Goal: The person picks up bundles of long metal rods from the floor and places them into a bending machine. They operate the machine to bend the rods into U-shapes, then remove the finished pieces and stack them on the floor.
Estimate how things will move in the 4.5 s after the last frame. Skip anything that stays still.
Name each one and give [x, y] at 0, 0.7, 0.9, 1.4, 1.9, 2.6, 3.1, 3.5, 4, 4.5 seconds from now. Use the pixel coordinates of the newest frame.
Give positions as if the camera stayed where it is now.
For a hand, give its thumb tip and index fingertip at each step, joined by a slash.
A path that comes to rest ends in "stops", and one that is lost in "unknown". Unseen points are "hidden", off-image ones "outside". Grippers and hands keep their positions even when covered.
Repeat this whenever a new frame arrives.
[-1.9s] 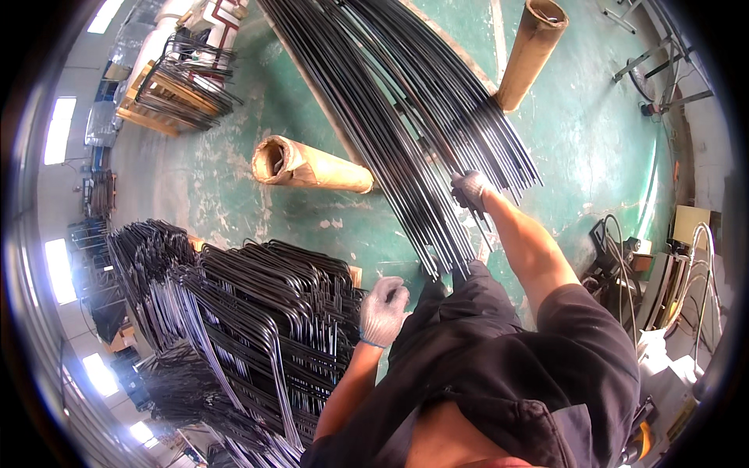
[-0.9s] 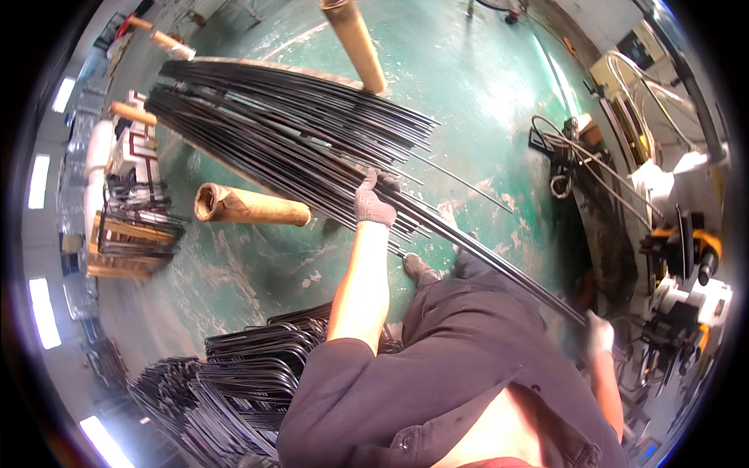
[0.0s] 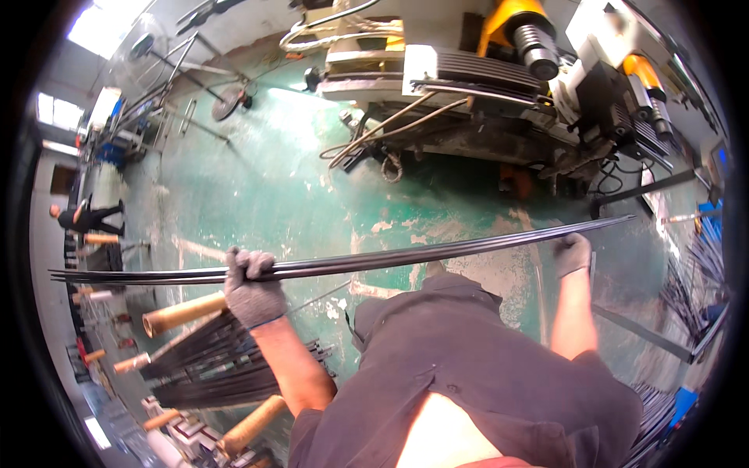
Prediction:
bundle of long dark metal rods: [386, 257] [479, 104] [498, 93] [536, 89] [564, 99] [538, 93] [518, 92] [514, 84] [513, 79] [543, 94]
left hand: [228, 258]/[233, 253] [300, 89]/[307, 82] [300, 75]/[312, 68] [314, 70]/[326, 73] [345, 58]/[356, 59] [336, 65]/[343, 65] [359, 67]/[379, 67] [264, 87]/[279, 81] [189, 115]/[198, 109] [184, 115]/[197, 109]
right hand: [569, 231]/[566, 220] [568, 116]/[559, 113] [579, 106]/[571, 106] [598, 100]/[590, 104] [608, 111]/[596, 108] [584, 98]/[579, 102] [575, 106]/[571, 107] [618, 114]/[608, 121] [540, 201]/[529, 209] [516, 194]/[508, 201]

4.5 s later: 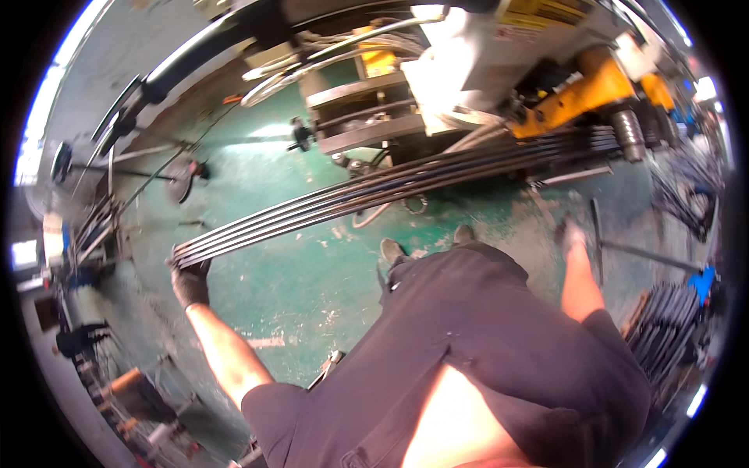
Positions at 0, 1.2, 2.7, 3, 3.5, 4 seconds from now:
bundle of long dark metal rods: [594, 143] [576, 141] [630, 137] [618, 130] [633, 134] [638, 137]
left hand: [167, 265]/[177, 247] [498, 192]/[492, 182] [585, 120]/[549, 99] [651, 153]/[638, 138] [594, 181]/[589, 175] [614, 139]/[607, 133]
right hand: [558, 214]/[553, 222] [584, 229]/[582, 233] [633, 115]/[630, 115] [633, 131]/[625, 135] unknown

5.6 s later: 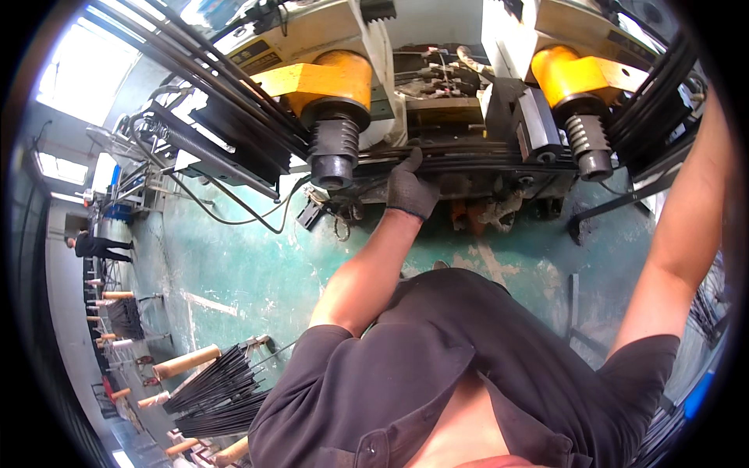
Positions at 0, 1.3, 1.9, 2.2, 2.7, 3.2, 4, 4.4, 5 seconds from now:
bundle of long dark metal rods: [439, 158] [444, 175] [318, 441] outside outside outside outside stops
left hand: [413, 149]/[422, 142] [419, 153]/[426, 146] [303, 416]/[295, 410] outside outside outside outside [286, 460]/[282, 457] [269, 446]/[268, 443]

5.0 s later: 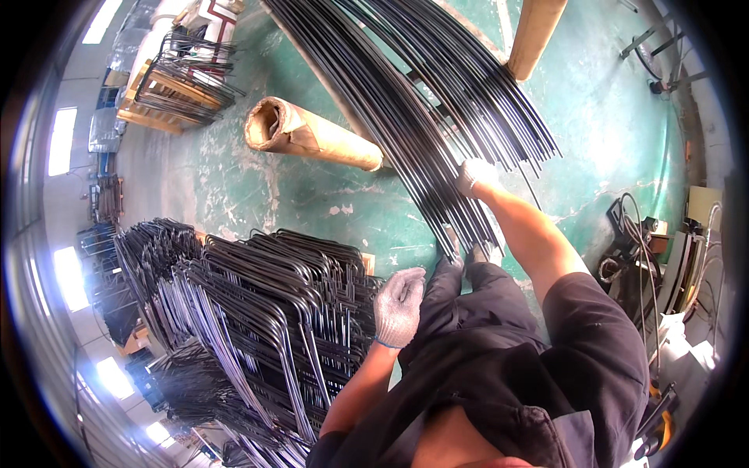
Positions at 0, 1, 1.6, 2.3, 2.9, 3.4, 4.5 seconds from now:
bundle of long dark metal rods: [392, 82] [412, 104] [466, 187] [608, 393] [641, 430] [642, 430] [623, 446]
left hand: [421, 283]/[423, 275] [439, 247]/[443, 244] [487, 184]/[491, 196] [679, 341]/[678, 338] unknown
right hand: [460, 178]/[467, 178] [481, 193]/[495, 214] [537, 398]/[543, 403] [550, 449]/[556, 445] outside [615, 459]/[611, 451] [604, 465]/[602, 461]

